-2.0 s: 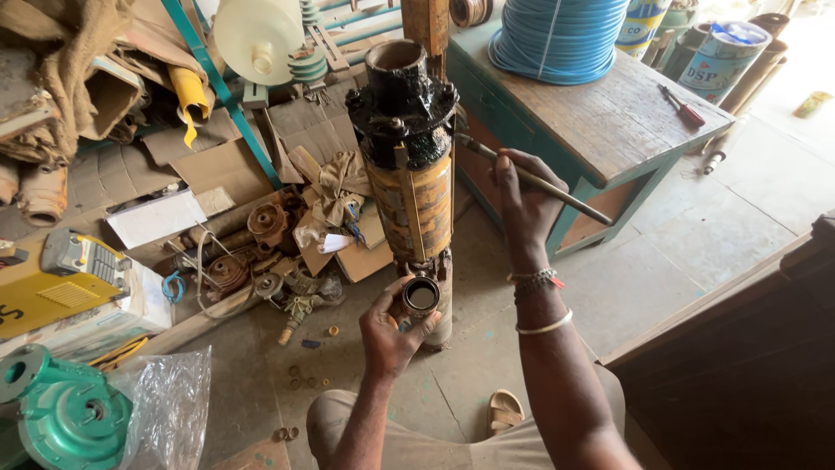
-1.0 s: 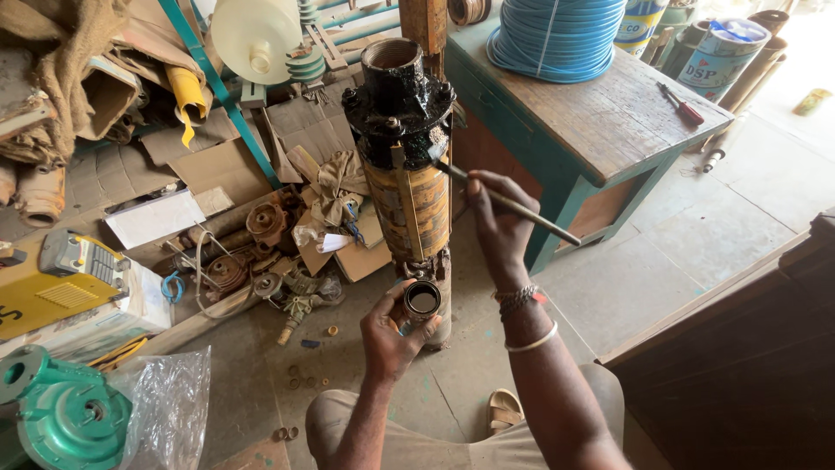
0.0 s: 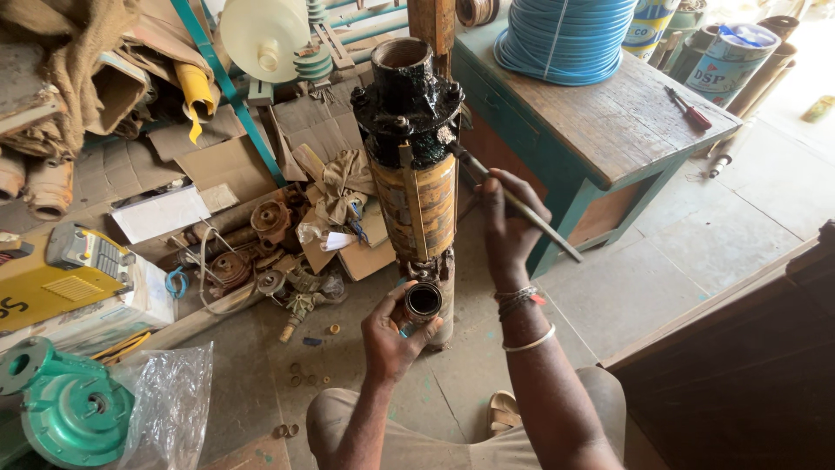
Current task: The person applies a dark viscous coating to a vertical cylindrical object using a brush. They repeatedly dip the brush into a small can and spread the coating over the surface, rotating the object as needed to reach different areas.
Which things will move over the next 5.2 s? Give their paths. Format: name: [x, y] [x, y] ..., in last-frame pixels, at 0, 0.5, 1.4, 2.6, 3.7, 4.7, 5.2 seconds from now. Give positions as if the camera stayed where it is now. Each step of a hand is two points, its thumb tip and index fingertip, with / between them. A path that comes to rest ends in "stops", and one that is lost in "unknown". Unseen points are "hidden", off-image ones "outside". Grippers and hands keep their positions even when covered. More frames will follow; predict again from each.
long-handled paintbrush: [515, 202] [514, 194] [498, 185] [511, 215] [533, 218] [566, 382] [566, 380]
right hand: [483, 178]/[484, 168] [482, 152]/[484, 140] [463, 152]/[466, 140] [474, 185]/[471, 175] [495, 204]/[497, 194] [554, 380]/[545, 367] [562, 379]/[545, 370]

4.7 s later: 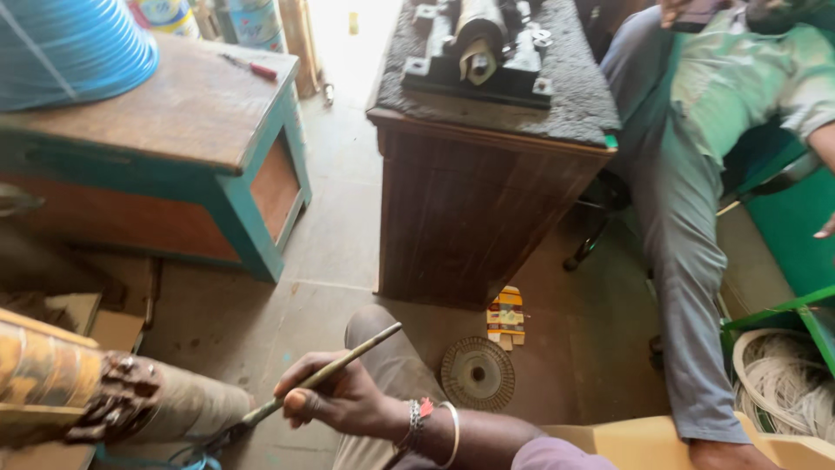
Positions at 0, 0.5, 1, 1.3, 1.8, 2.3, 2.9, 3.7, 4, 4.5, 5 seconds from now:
long-handled paintbrush: [307, 385] [307, 382] [317, 372] [319, 347] [255, 389] [257, 341] [252, 329] outside outside outside outside
small red can of black paint: hidden hidden hidden outside [219, 469] [201, 463] [183, 457] [7, 451] [31, 466] outside outside
right hand: [294, 398]/[282, 392] [301, 387]/[286, 393] [303, 382]/[287, 378] [290, 373]/[279, 362] [217, 439]/[216, 432] [228, 388]/[223, 388] [237, 353]/[227, 355] outside outside outside outside

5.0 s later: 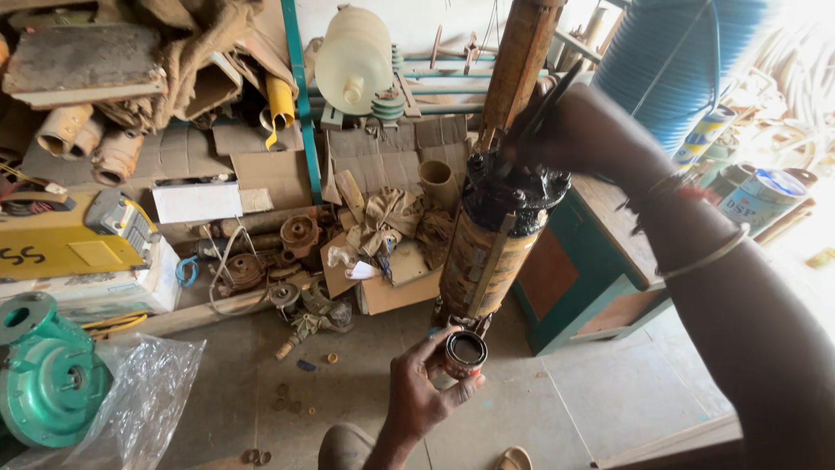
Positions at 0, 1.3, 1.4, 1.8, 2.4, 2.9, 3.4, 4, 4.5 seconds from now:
long-handled paintbrush: [538, 120] [633, 224] [631, 200] [561, 202] [532, 158] [565, 209] [645, 189] [623, 162] [587, 153]
small red can of black paint: [465, 354] [444, 288] [432, 284] [416, 262] [407, 269] [422, 266] [496, 278] [535, 302] [520, 300]
left hand: [480, 377]/[461, 327] [453, 313]/[442, 255] [443, 308]/[434, 250] [426, 286]/[418, 232] [415, 293]/[410, 242] [431, 289]/[421, 237] [518, 300]/[483, 248] [564, 317]/[515, 274] [547, 321]/[508, 273]
right hand: [506, 148]/[504, 136] [592, 227]/[589, 224] [587, 208]/[576, 198] [520, 190]/[519, 180] [514, 172]/[505, 168] [526, 215]/[517, 194] [584, 212]/[579, 196] [582, 170]/[580, 161] [565, 157]/[563, 158]

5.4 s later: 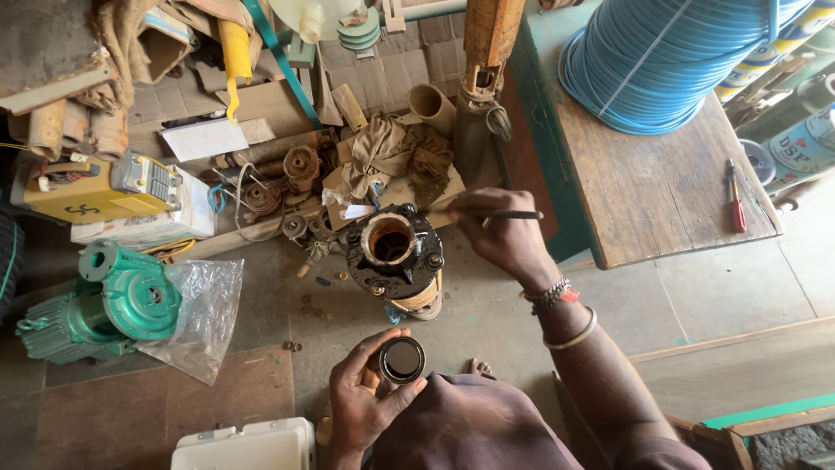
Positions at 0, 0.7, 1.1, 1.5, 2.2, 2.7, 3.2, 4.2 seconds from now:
long-handled paintbrush: [483, 213] [488, 233] [483, 239] [491, 223] [488, 278] [496, 277] [497, 257] [447, 312]
small red can of black paint: [401, 360] [405, 363] [407, 361] [407, 358] [405, 353] [401, 354] [395, 357] [382, 362]
left hand: [420, 382]/[397, 332] [427, 383]/[401, 335] [427, 381]/[404, 332] [427, 378]/[404, 330] [421, 378]/[401, 326] [415, 380]/[400, 326] [410, 383]/[393, 329] [397, 386]/[378, 335]
right hand: [457, 211]/[455, 201] [456, 222]/[456, 213] [450, 227]/[449, 217] [459, 220]/[459, 209] [462, 270]/[462, 265] [469, 267]/[469, 261] [453, 251]/[459, 253] [401, 303]/[403, 296]

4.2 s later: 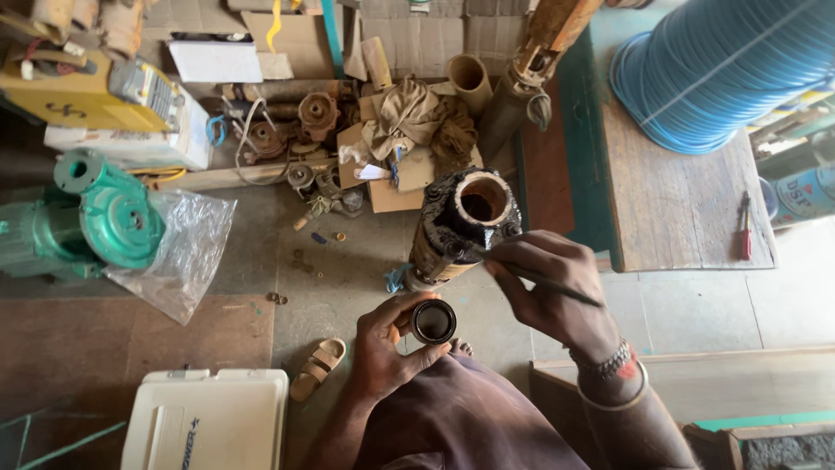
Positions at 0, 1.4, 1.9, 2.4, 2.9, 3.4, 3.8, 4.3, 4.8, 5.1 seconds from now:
long-handled paintbrush: [538, 279] [572, 274] [581, 270] [528, 266] [468, 225] [437, 192] [458, 202] [529, 239] [560, 257] [546, 285]
small red can of black paint: [433, 321] [448, 313] [430, 312] [425, 313] [425, 313] [418, 312] [416, 314] [421, 312] [414, 312] [409, 315]
left hand: [446, 347]/[433, 294] [462, 336]/[448, 285] [444, 333]/[429, 285] [438, 334]/[422, 286] [439, 333]/[423, 286] [432, 332]/[413, 284] [432, 333]/[413, 286] [434, 334]/[417, 285] [427, 333]/[412, 286] [422, 338]/[409, 290]
right hand: [486, 263]/[490, 256] [534, 282]/[533, 279] [518, 258]/[522, 254] [491, 260]/[497, 251] [451, 243]/[467, 235] [424, 222]/[453, 216] [440, 227]/[461, 223] [494, 247]/[497, 242] [531, 247]/[524, 248] [522, 273]/[514, 270]

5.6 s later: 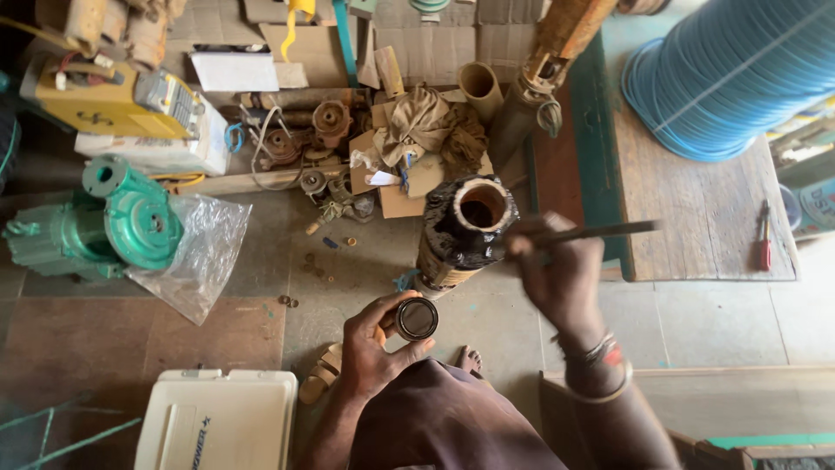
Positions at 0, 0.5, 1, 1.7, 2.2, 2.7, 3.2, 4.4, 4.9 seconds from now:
long-handled paintbrush: [574, 235] [491, 149] [527, 126] [552, 113] [542, 109] [548, 148] [564, 167] [562, 228] [572, 232]
small red can of black paint: [415, 319] [402, 321] [395, 310] [415, 307] [436, 317] [453, 328] [469, 324] [491, 339] [495, 351]
left hand: [429, 342]/[415, 295] [420, 342]/[400, 295] [411, 332]/[396, 279] [446, 312]/[390, 284] [468, 312]/[404, 303] [484, 323]/[421, 312] [499, 324]/[442, 306] [514, 353]/[478, 318] [520, 361]/[481, 332]
right hand: [510, 231]/[508, 232] [451, 178]/[455, 167] [494, 145]/[492, 145] [533, 124]/[517, 133] [507, 141]/[504, 139] [518, 171]/[516, 169] [542, 175]/[529, 180] [545, 217]/[533, 212] [558, 219]/[542, 219]

